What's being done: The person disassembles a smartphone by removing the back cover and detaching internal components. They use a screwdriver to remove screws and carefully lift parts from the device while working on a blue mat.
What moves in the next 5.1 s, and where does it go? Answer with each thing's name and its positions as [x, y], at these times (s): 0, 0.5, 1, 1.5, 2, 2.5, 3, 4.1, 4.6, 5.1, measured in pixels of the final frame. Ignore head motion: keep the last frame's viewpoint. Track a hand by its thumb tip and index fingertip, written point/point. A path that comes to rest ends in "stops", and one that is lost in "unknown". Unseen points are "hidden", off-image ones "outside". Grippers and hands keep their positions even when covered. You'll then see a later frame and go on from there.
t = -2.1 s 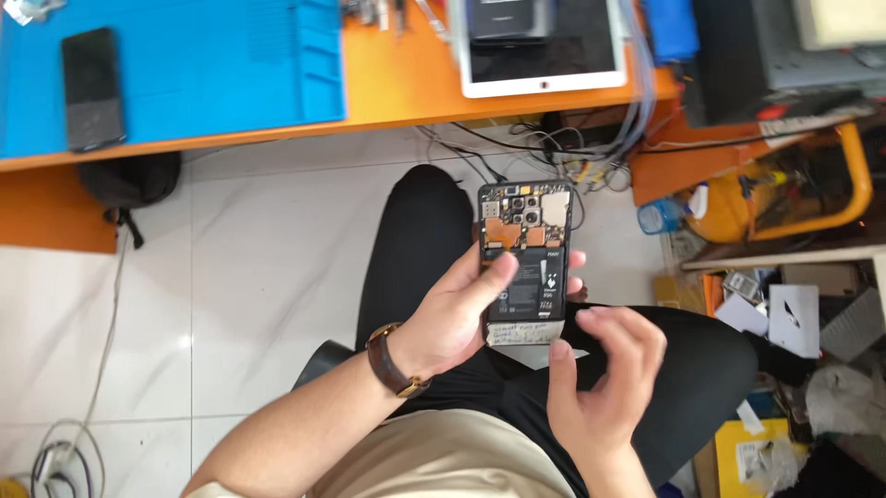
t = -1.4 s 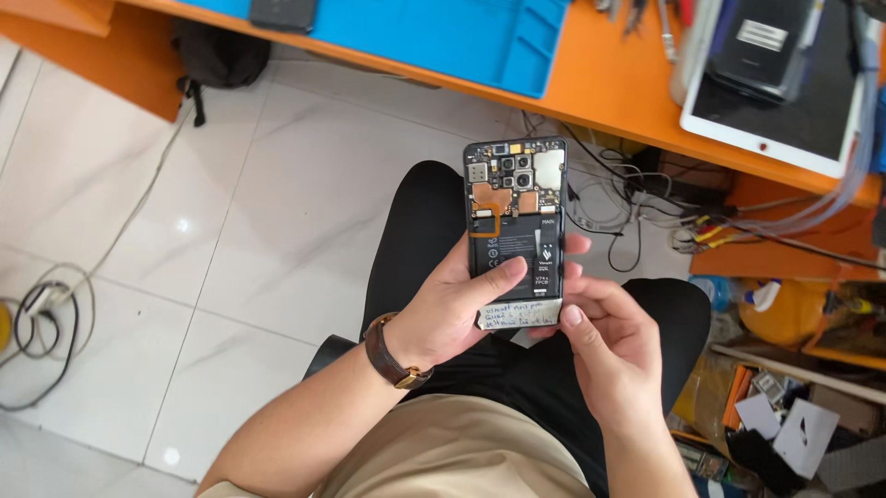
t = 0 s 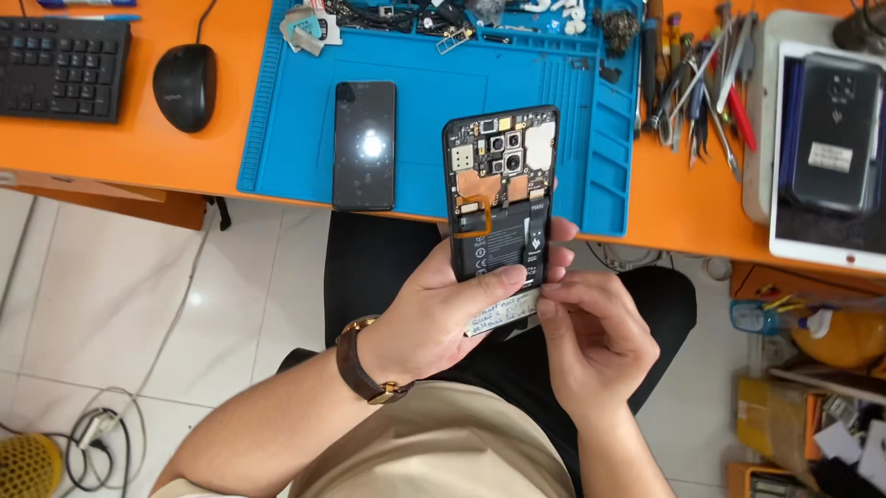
opened smartphone with exposed battery and handwritten label: [500, 219] [442, 216] [466, 114] [486, 178] [448, 168] [430, 134] [406, 111] [446, 128] [494, 146] [499, 163]
left hand: [523, 271]/[554, 227] [466, 261]/[489, 195] [484, 163]/[523, 144] [512, 233]/[538, 172] [474, 221]/[508, 188] [457, 187]/[493, 158] [439, 165]/[463, 132] [457, 160]/[498, 142] [464, 226]/[469, 235] [452, 229]/[456, 168]
right hand: [546, 297]/[549, 295] [513, 295]/[542, 275] [519, 218]/[544, 194] [553, 271]/[647, 228] [529, 262]/[526, 256] [508, 220]/[508, 224] [467, 260]/[464, 264] [494, 222]/[491, 228] [529, 229]/[514, 248] [527, 221]/[515, 233]

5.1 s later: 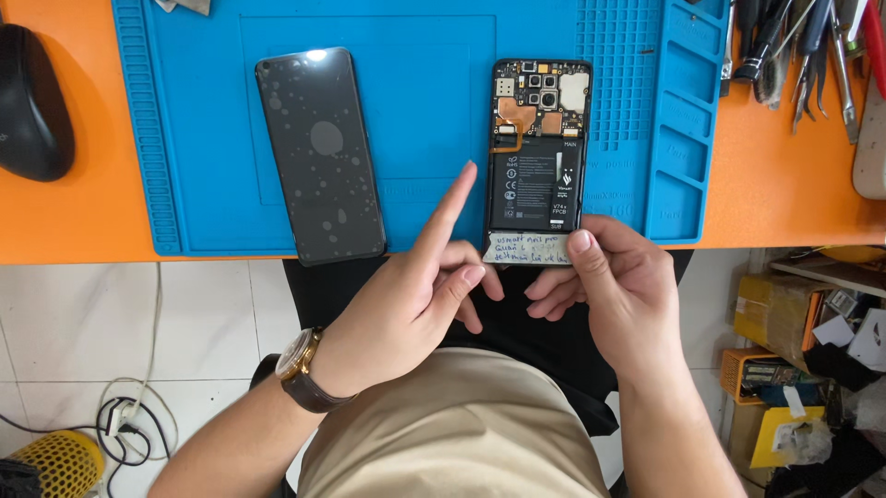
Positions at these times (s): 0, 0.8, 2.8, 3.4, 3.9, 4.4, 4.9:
black smartphone with bubbled screen protector: [320, 155] [320, 155] hidden [204, 142] stops
dark phone back cover with camera window: hidden hidden outside [452, 139] [478, 160] [448, 164] [477, 158]
left hand: [480, 271]/[473, 172] [368, 241]/[327, 182] unknown
right hand: [577, 233]/[553, 235] [612, 289]/[622, 266] outside [505, 258]/[508, 233] [584, 192]/[591, 181] [504, 92]/[503, 15] [572, 90]/outside

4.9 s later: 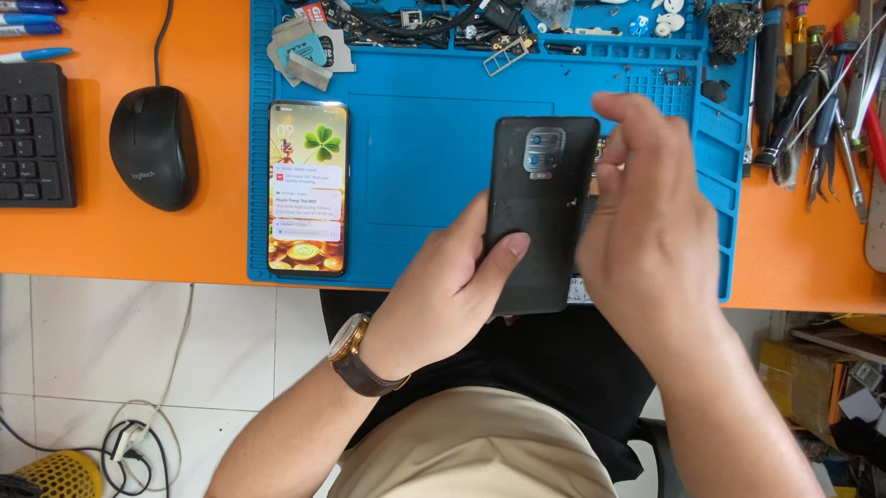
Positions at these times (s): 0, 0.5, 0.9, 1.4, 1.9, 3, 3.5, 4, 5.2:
dark phone back cover with camera window: [539, 216] [455, 178] [456, 177] [450, 181] stops
black motherboard cover plate with camera holes: hidden hidden hidden outside outside [746, 234] [639, 326] [607, 348] [669, 241]
left hand: [522, 236]/[530, 203] [448, 187]/[419, 130] [473, 169]/[478, 132] [474, 136]/[474, 133] [456, 195]/[450, 202] [567, 344]/[570, 335] [555, 346]/[545, 287] [555, 346]/[523, 258] [572, 308]/[551, 247]
right hand: [621, 170]/[614, 103] [692, 194]/[694, 162] [715, 195]/[710, 187] [743, 205]/[735, 195] outside [803, 226]/[805, 222] [678, 305]/[671, 313] [638, 324]/[634, 334] [638, 242]/[609, 225]

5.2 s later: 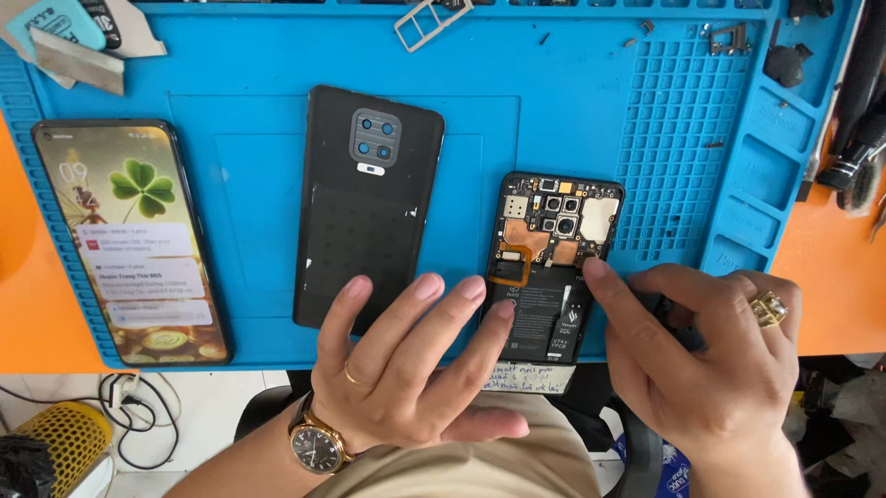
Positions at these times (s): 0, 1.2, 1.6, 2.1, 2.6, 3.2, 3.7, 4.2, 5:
black motherboard cover plate with camera holes: [676, 324] [661, 314] hidden hidden hidden hidden [637, 314] hidden hidden
left hand: [529, 439]/[510, 314] [549, 398]/[515, 270] [560, 420]/[516, 268] [559, 431]/[517, 263] [559, 425]/[521, 264] [560, 417]/[522, 261] [552, 427]/[538, 298] [554, 425]/[545, 281] [558, 409]/[533, 283]
right hand: [631, 295]/[594, 268] [615, 296]/[596, 280] [609, 308]/[596, 283] [612, 304]/[594, 274] [602, 292]/[589, 272] [602, 299]/[587, 275] [594, 305]/[559, 279] [581, 299]/[556, 273] [583, 298]/[559, 279]

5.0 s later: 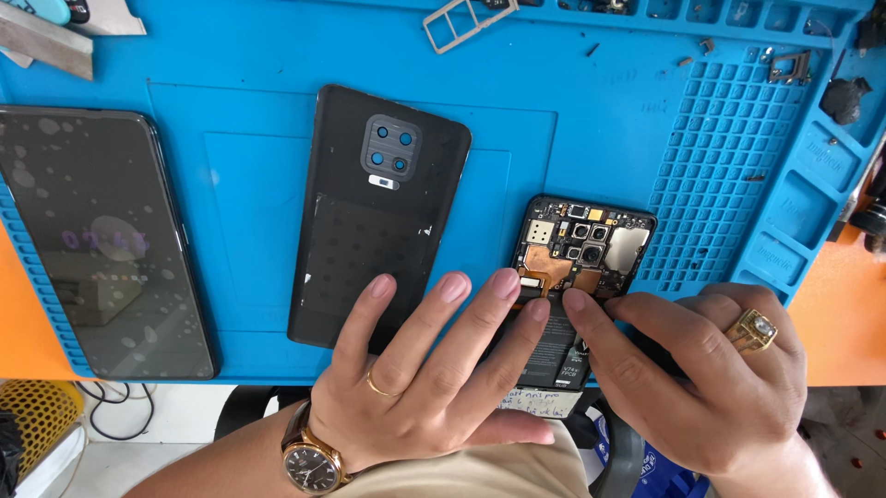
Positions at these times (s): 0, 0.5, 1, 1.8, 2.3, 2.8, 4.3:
left hand: [565, 448]/[544, 309] [562, 448]/[544, 310] [567, 448]/[547, 301] [572, 445]/[542, 306] [567, 451]/[547, 287] [569, 450]/[535, 295] [563, 458]/[546, 289]
right hand: [595, 327]/[570, 304] [588, 321]/[566, 296] [596, 316]/[573, 297] [601, 330]/[576, 295] [604, 330]/[575, 296] [602, 334]/[577, 298] [675, 391]/[740, 336]

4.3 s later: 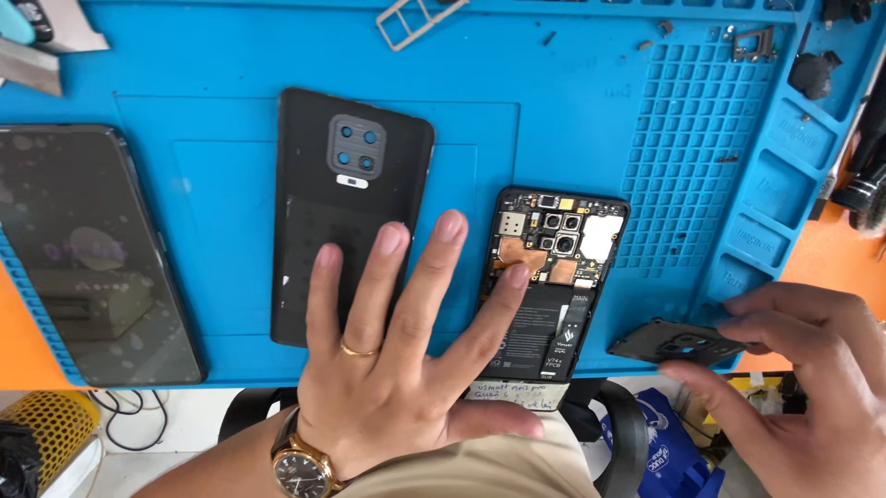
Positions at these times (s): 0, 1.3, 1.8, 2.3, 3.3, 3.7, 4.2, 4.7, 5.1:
opened smartphone with exposed battery and handwritten label: [543, 296] [568, 311] [543, 305] [522, 300] [558, 319] [562, 316] stops
black motherboard cover plate with camera holes: [676, 344] [730, 347] [870, 451] [750, 369] [589, 251] [592, 248] [585, 241] stops
left hand: [553, 443]/[529, 273] [567, 455]/[554, 307] unknown
right hand: [673, 374]/[735, 315] [762, 389]/[774, 365] outside/[876, 472] [773, 432]/[746, 389] [621, 320]/[596, 303] [626, 323]/[594, 293] [628, 330]/[601, 289] [616, 324]/[584, 269] [615, 318]/[580, 271]

